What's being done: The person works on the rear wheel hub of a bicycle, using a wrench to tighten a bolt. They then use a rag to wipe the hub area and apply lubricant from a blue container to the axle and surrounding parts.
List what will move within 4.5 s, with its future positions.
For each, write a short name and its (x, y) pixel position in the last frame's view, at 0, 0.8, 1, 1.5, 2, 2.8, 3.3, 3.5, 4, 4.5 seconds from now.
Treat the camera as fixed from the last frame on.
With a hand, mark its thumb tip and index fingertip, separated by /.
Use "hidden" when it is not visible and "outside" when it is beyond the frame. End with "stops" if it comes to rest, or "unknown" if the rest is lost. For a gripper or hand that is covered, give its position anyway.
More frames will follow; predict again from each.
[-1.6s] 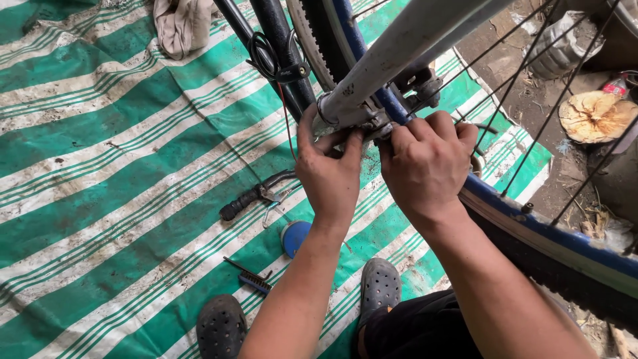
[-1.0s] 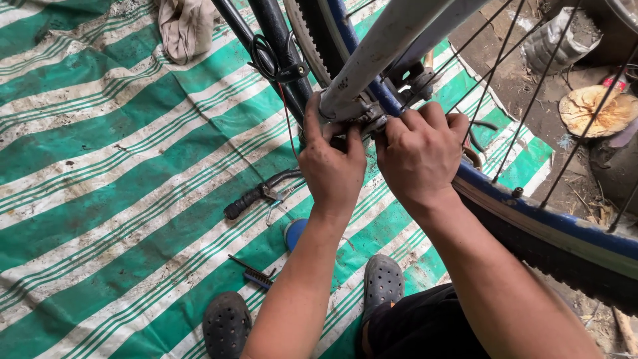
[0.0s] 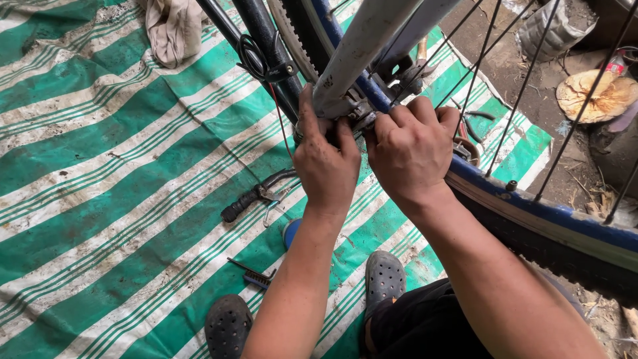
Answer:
small metal nut: hidden hidden hidden hidden hidden (329, 273) (345, 257) (351, 250) (368, 233) hidden
left hand: (344, 122)/(305, 87) (346, 125)/(304, 91) (349, 127)/(303, 93) (347, 128)/(305, 94) (341, 123)/(299, 90) (303, 230)/(301, 212) (339, 265)/(342, 262) (339, 282)/(337, 282) (365, 239)/(368, 239) (344, 125)/(343, 131)

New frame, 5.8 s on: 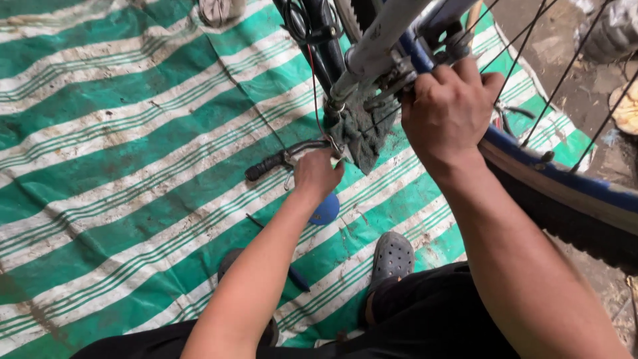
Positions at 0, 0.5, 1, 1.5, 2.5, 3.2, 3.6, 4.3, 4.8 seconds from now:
small metal nut: (337, 160) (343, 135) (351, 100) (372, 108) hidden hidden hidden hidden hidden
left hand: (341, 165)/(336, 161) (322, 197)/(318, 191) (349, 115)/(346, 92) (375, 115)/(360, 82) (390, 90)/(374, 85) (390, 85)/(363, 89) (389, 81)/(343, 70) (370, 86)/(343, 74) (386, 79)/(344, 67)
right hand: (416, 77)/(422, 95) (413, 81)/(422, 88) (415, 83)/(423, 97) (417, 91)/(423, 95) stops

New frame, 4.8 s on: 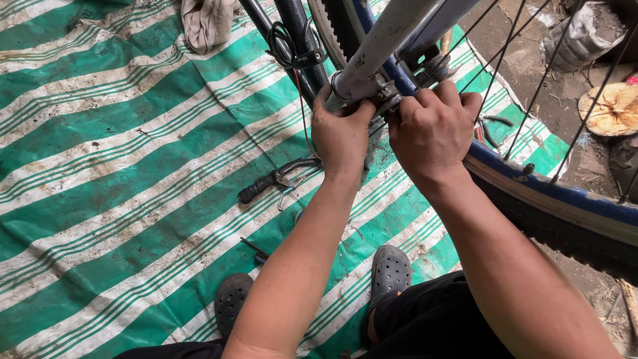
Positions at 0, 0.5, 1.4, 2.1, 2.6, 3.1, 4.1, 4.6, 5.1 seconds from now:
small metal washer: (316, 217) (316, 217) (316, 217) (316, 217) (319, 217) (321, 218) (313, 218) (355, 124) hidden
left hand: (371, 95)/(331, 84) (363, 106)/(329, 90) (335, 142)/(328, 126) (302, 224)/(307, 206) (318, 218)/(322, 203) (317, 216)/(320, 196) (308, 217)/(307, 204) (359, 123)/(332, 112) (377, 104)/(346, 102)

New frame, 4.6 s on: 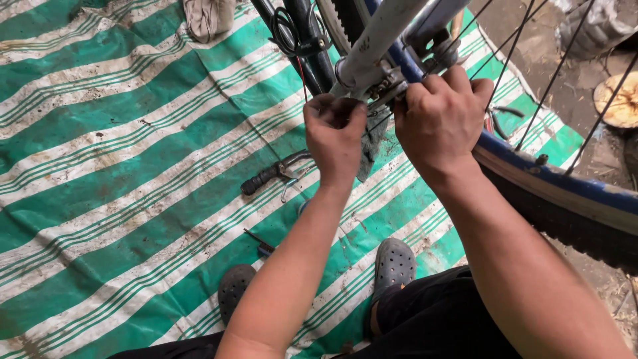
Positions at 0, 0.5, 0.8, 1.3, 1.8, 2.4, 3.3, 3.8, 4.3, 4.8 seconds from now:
left hand: (361, 110)/(333, 100) (379, 91)/(347, 90) (378, 87)/(348, 87) (376, 87)/(352, 87) (307, 194)/(312, 181) (317, 208)/(316, 203) (368, 95)/(344, 93) stops

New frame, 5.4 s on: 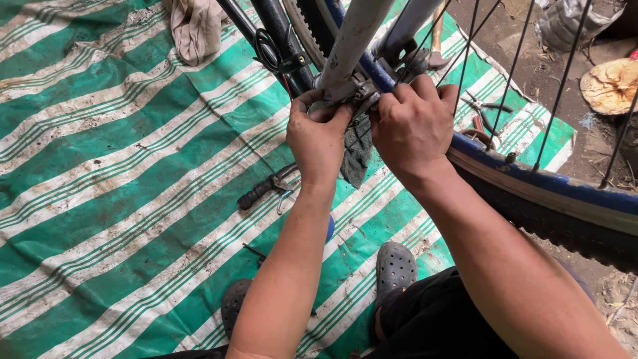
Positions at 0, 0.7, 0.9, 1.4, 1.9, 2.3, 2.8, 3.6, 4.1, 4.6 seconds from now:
left hand: (349, 104)/(327, 95) (347, 105)/(320, 87) (350, 108)/(316, 82) (350, 105)/(318, 75) (348, 103)/(317, 70) (353, 106)/(313, 82) (355, 105)/(314, 89) (353, 108)/(313, 95) (354, 107)/(316, 100) (347, 105)/(318, 103)

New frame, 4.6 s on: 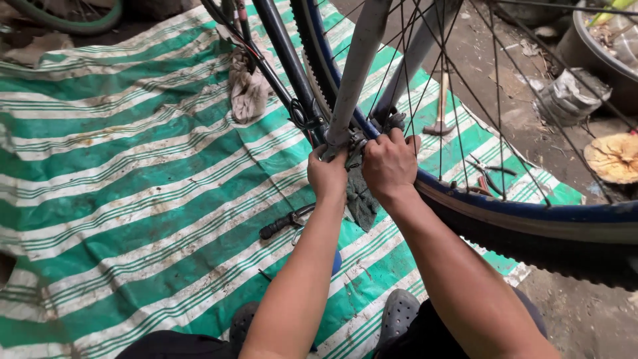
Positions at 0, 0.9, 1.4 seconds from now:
left hand: (343, 144)/(323, 144) (267, 269)/(255, 279) (270, 274)/(264, 283)

